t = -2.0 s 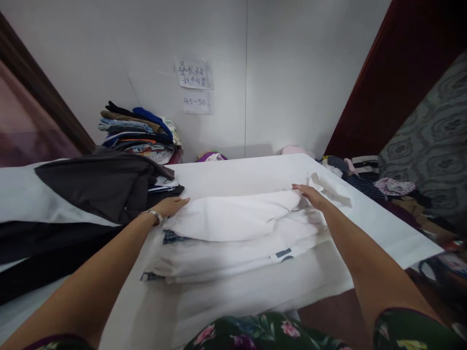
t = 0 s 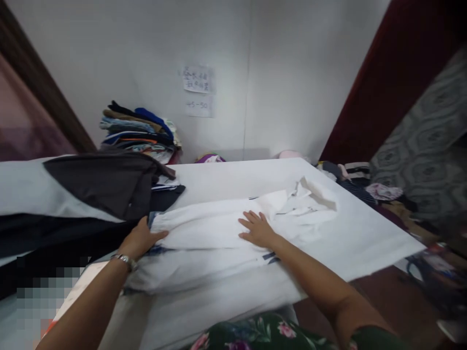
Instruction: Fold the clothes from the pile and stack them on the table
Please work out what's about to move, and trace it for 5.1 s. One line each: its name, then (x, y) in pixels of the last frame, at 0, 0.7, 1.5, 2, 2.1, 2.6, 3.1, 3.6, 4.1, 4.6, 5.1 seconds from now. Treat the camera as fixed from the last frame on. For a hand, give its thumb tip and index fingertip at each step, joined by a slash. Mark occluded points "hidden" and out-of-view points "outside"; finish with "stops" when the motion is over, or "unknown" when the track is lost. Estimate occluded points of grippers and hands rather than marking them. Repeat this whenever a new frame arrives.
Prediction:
white hooded jacket with denim trim: (226, 236) (229, 227) (228, 225) (231, 221) (231, 222) (234, 222) (219, 235) (228, 234) (230, 230) (228, 229) (226, 232)
left hand: (166, 226)/(149, 215) (207, 229)/(204, 216) (204, 230)/(203, 217) (198, 236)/(206, 229) (199, 235)/(206, 228) (204, 229)/(203, 217) (208, 226)/(204, 213) (240, 214)/(234, 218) (227, 210)/(226, 218) (218, 221)/(217, 228) (247, 223)/(243, 209)
right hand: (240, 236)/(239, 221) (262, 208)/(263, 198) (292, 195)/(289, 196) (319, 186)/(323, 181) (321, 190)/(331, 186) (324, 167)/(319, 166) (232, 246)/(227, 229) (261, 220)/(253, 215) (271, 220)/(272, 210) (259, 224)/(259, 211) (259, 225)/(258, 212)

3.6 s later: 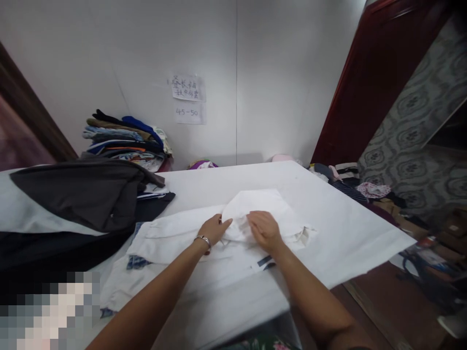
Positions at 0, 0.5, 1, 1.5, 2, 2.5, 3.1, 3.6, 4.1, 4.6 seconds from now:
white hooded jacket with denim trim: (219, 241) (222, 237) (220, 236) (217, 239) (213, 240) (212, 239) (209, 238) (210, 241) (213, 239) (215, 242)
left hand: (231, 219)/(226, 223) (219, 216)/(217, 224) (209, 227)/(209, 235) (239, 228)/(235, 214) (238, 235)/(234, 221) (238, 236)/(234, 221) (229, 232)/(234, 214) (240, 236)/(240, 227) (226, 242)/(232, 245) (227, 249)/(232, 248)
right hand: (252, 224)/(245, 219) (265, 224)/(265, 213) (253, 228)/(252, 215) (252, 229)/(251, 216) (258, 208)/(261, 196) (266, 203)/(266, 199) (283, 241)/(281, 226) (275, 244)/(270, 229) (269, 251)/(264, 239) (234, 232)/(232, 218)

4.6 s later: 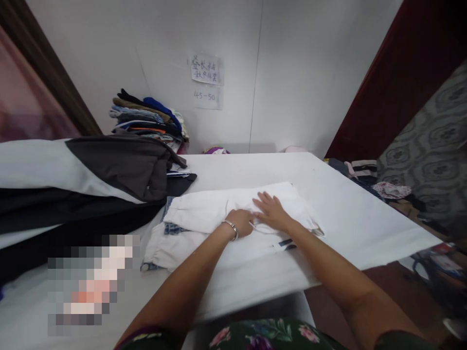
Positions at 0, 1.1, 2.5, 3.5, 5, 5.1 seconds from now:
white hooded jacket with denim trim: (237, 220) (234, 220) (264, 222) (258, 218) (253, 219) (253, 219)
left hand: (249, 227)/(253, 227) (252, 214)/(247, 203) (221, 197)/(205, 195) (206, 211)/(193, 194) (208, 191)/(201, 191) (207, 193)/(201, 193)
right hand: (256, 213)/(253, 200) (303, 198)/(301, 202) (272, 213)/(270, 201) (254, 222)/(251, 211) (249, 225)/(245, 211) (249, 225)/(245, 211)

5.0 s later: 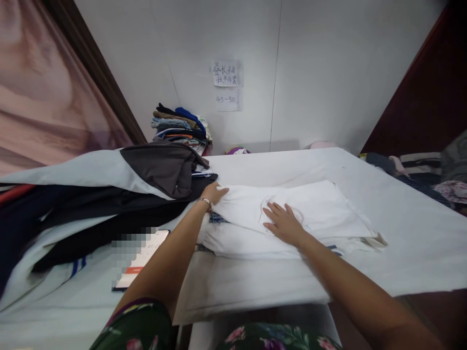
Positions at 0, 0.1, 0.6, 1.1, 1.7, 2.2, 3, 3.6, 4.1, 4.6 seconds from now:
left hand: (226, 189)/(221, 189) (226, 191)/(220, 191) (242, 197)/(237, 188) (250, 212)/(248, 199) (268, 251)/(265, 248) (264, 250)/(259, 254) (250, 247)/(248, 248) (233, 237)/(238, 243) (239, 236)/(239, 231) (234, 221)/(235, 221)
right hand: (266, 224)/(262, 210) (265, 224)/(262, 210) (265, 224)/(262, 208) (289, 223)/(283, 213) (357, 246)/(345, 237) (366, 242)/(356, 239) (363, 240)/(359, 235) (366, 240)/(361, 235) (363, 243)/(361, 236) (361, 234)/(359, 231)

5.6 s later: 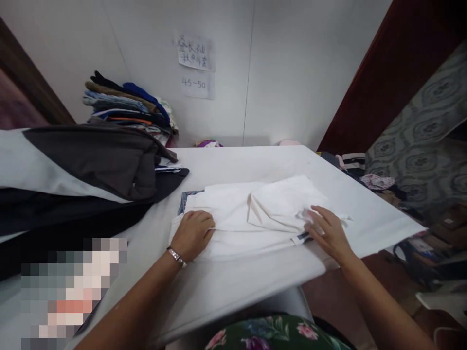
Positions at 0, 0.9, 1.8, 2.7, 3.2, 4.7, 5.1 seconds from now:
white hooded jacket with denim trim: (252, 216) (250, 214) (250, 215) (251, 218) (251, 216) (261, 214) (263, 216)
left hand: (213, 228)/(214, 231) (203, 186)/(204, 188) (217, 210)/(220, 211) (205, 205)/(204, 194) (210, 211)/(210, 214) (190, 220)/(189, 214) (186, 242)/(191, 237)
right hand: (309, 227)/(306, 214) (262, 199)/(258, 193) (257, 208)/(253, 201) (274, 190)/(272, 190) (274, 191)/(272, 192) (271, 228)/(261, 227) (290, 243)/(281, 235)

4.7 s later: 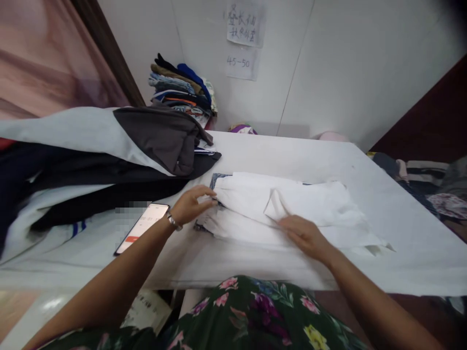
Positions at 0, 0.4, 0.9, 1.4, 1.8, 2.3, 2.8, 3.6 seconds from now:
white hooded jacket with denim trim: (281, 212) (282, 214) (279, 216) (280, 211) (275, 207) (271, 205) (270, 203) (263, 207)
left hand: (216, 201)/(216, 195) (211, 218)/(215, 215) (205, 220)/(212, 215) (209, 207)/(212, 198) (266, 206)/(265, 200) (275, 191)/(276, 193) (265, 196)/(267, 197) (264, 198)/(265, 199)
right hand: (288, 229)/(278, 224) (305, 247)/(297, 237) (306, 246)/(301, 239) (318, 247)/(309, 237) (296, 224)/(293, 213) (329, 229)/(327, 216) (349, 224)/(346, 210) (316, 197)/(318, 187)

